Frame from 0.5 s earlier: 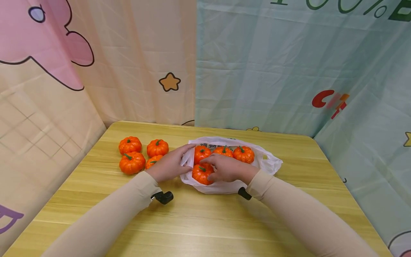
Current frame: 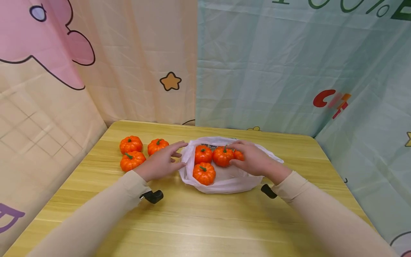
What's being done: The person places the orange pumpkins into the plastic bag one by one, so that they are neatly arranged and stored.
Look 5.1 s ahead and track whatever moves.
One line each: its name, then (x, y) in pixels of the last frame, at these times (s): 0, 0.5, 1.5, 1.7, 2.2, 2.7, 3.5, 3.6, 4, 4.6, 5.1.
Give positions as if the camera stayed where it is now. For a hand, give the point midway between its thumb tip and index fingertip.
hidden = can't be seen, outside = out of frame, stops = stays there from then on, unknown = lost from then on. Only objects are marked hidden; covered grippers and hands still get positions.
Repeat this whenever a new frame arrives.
small orange pumpkin: (132, 161) (132, 161) (132, 161) (132, 161) (133, 162) (133, 162) (134, 161) (133, 161) (133, 162) (130, 150) (167, 141)
left hand: (185, 154) (156, 155) (135, 163) (136, 163) (132, 158) (134, 161) (134, 161) (134, 161) (134, 161) (131, 148) (168, 140)
right hand: (227, 157) (265, 155) (269, 162) (268, 161) (264, 161) (264, 163) (263, 157) (264, 156) (267, 158) stops

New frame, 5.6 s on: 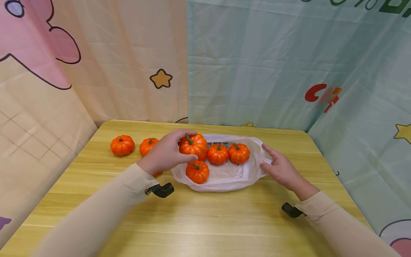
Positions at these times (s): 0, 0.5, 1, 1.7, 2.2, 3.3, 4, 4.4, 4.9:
small orange pumpkin: (193, 146) (219, 156) (223, 165) (223, 170) (223, 171) (221, 171) (223, 171) (222, 170) (219, 170)
left hand: (196, 146) (221, 157) (223, 166) (225, 172) (225, 172) (221, 173) (221, 172) (221, 169) (192, 148)

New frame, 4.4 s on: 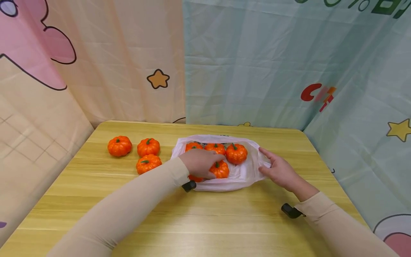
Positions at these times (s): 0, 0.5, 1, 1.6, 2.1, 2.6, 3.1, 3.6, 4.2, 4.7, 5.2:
small orange pumpkin: (148, 164) (148, 164) (148, 164) (151, 164) (151, 165) (151, 165) (150, 165) (151, 155) (195, 147) (222, 150) (236, 154)
left hand: (219, 169) (190, 148) (153, 158) (149, 165) (148, 165) (149, 165) (148, 165) (148, 155) (191, 147) (220, 151) (234, 156)

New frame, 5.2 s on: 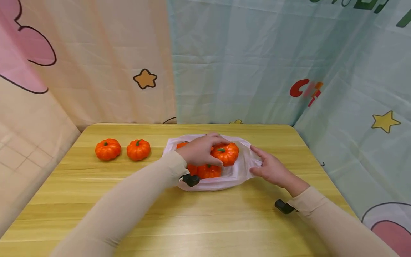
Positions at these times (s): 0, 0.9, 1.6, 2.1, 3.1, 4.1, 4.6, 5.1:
small orange pumpkin: (225, 154) (233, 166) (232, 169) stops
left hand: (226, 155) (234, 165) (233, 169) (232, 169) (232, 169) (234, 168) (233, 164) (203, 142)

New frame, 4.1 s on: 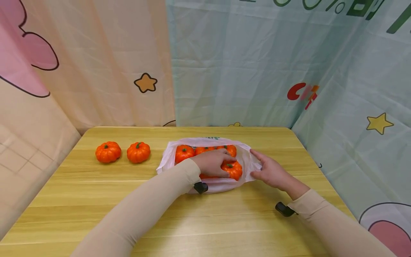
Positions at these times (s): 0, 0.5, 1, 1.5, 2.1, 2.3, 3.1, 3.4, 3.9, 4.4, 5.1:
left hand: (233, 169) (232, 166) (202, 143) (160, 135) (141, 145) (140, 147) (138, 152) stops

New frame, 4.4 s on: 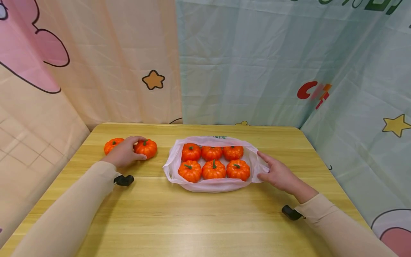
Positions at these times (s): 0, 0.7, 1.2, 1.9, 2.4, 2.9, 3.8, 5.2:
small orange pumpkin: (146, 149) (146, 149) (151, 137) (187, 145) (200, 153) stops
left hand: (145, 149) (145, 149) (149, 138) (185, 146) (200, 155) stops

